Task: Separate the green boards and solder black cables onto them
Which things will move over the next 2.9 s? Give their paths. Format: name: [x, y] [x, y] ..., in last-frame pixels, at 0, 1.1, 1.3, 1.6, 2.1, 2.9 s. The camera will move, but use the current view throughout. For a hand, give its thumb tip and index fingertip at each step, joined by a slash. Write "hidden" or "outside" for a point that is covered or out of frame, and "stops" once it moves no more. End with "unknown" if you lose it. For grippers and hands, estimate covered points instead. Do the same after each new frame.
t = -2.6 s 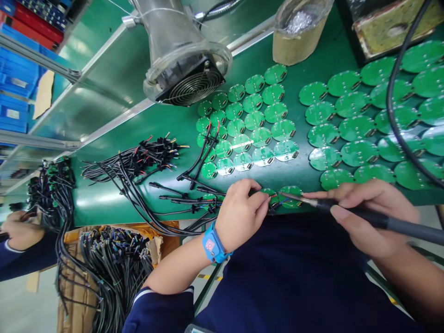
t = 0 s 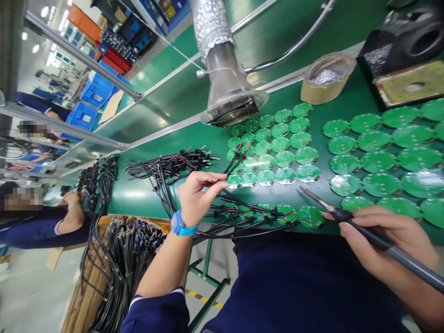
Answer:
soldering iron: [368, 235] outside [442, 258] outside [435, 256] [440, 249]
black cable: [228, 171] [241, 201] stops
left hand: [223, 184]/[213, 180] [315, 216]/[314, 212] [315, 216]/[314, 214] [317, 216]/[314, 214] [315, 214]/[309, 213] [314, 214]/[310, 214]
right hand: [340, 227]/[355, 224] [402, 248]/[428, 250] [392, 245]/[413, 244] [395, 244]/[420, 246] [387, 244]/[407, 243] [388, 238]/[411, 235]

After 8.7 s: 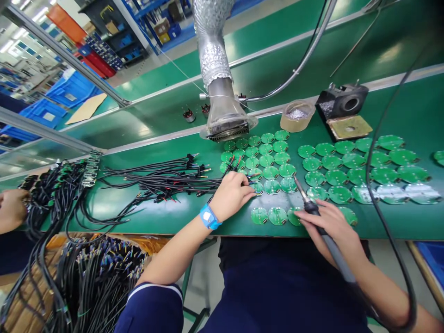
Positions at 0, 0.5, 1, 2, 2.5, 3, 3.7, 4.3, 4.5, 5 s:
soldering iron: [323, 231] [321, 269] [309, 266] [303, 263] [300, 269] [320, 245] [319, 233] [324, 230] [330, 230] [345, 240]
left hand: [256, 195]/[255, 191] [256, 218]/[254, 222] [256, 220]/[254, 223] [255, 220]/[253, 223] [255, 221]/[252, 223] [254, 221]/[252, 223] [255, 217]/[256, 221] [256, 216]/[254, 222] [257, 214]/[252, 217] [252, 200]/[251, 197]
right hand: [301, 222]/[297, 215] [302, 256]/[304, 250] [289, 252]/[291, 247] [284, 249]/[286, 245] [280, 254]/[281, 248] [299, 237]/[304, 232] [294, 228]/[298, 225] [304, 228]/[308, 222] [310, 224]/[317, 220] [321, 237]/[331, 228]

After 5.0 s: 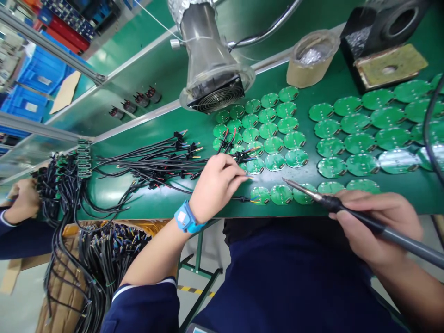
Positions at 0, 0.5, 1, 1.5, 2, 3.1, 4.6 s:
soldering iron: [368, 223] [364, 254] [354, 253] [347, 261] [348, 260] [344, 260] hidden
black cable: [198, 169] [212, 185] [214, 186] stops
left hand: [249, 181]/[248, 177] [277, 204]/[274, 204] [278, 202]/[275, 202] [277, 202]/[273, 203] [278, 203]/[274, 204] [277, 201]/[274, 204] [276, 198]/[272, 202]
right hand: [334, 218]/[350, 210] [334, 244]/[343, 241] [321, 240]/[328, 234] [318, 243]/[324, 250] [317, 240]/[327, 252] [313, 237]/[326, 253] unknown

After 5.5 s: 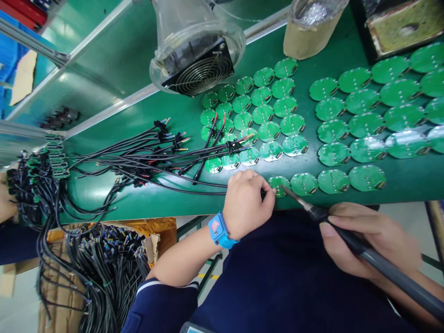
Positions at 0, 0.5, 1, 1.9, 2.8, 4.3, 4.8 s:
soldering iron: [357, 245] [392, 225] [394, 237] [399, 258] [389, 262] [429, 243] [430, 234]
black cable: [206, 183] [215, 185] stops
black cable: hidden hidden [185, 161] [232, 172] [232, 173] [229, 172] [248, 179]
left hand: [273, 190]/[267, 194] [254, 167]/[248, 159] [247, 146]/[255, 141] [299, 191]/[297, 195] [298, 190]/[294, 197] [300, 187]/[295, 191] [244, 147]/[245, 143]
right hand: [321, 225]/[325, 222] [358, 215]/[363, 220] unknown

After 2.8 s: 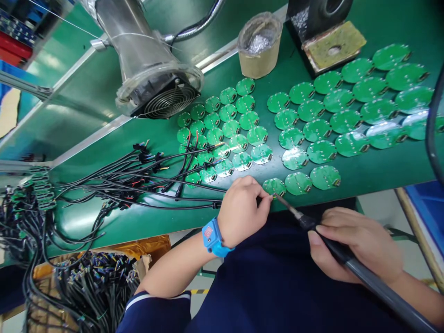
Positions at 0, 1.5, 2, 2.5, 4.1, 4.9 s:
soldering iron: [343, 256] [368, 235] [371, 226] hidden [387, 256] [378, 245]
black cable: [208, 188] [206, 187] [221, 192] stops
black cable: hidden hidden [164, 170] [227, 186] stops
left hand: [269, 197]/[267, 203] [271, 193]/[267, 198] [215, 163]/[216, 158] [300, 198]/[297, 196] [297, 191]/[290, 195] [294, 186]/[295, 190]
right hand: [311, 232]/[322, 246] [340, 221]/[344, 221] [344, 219]/[350, 222] unknown

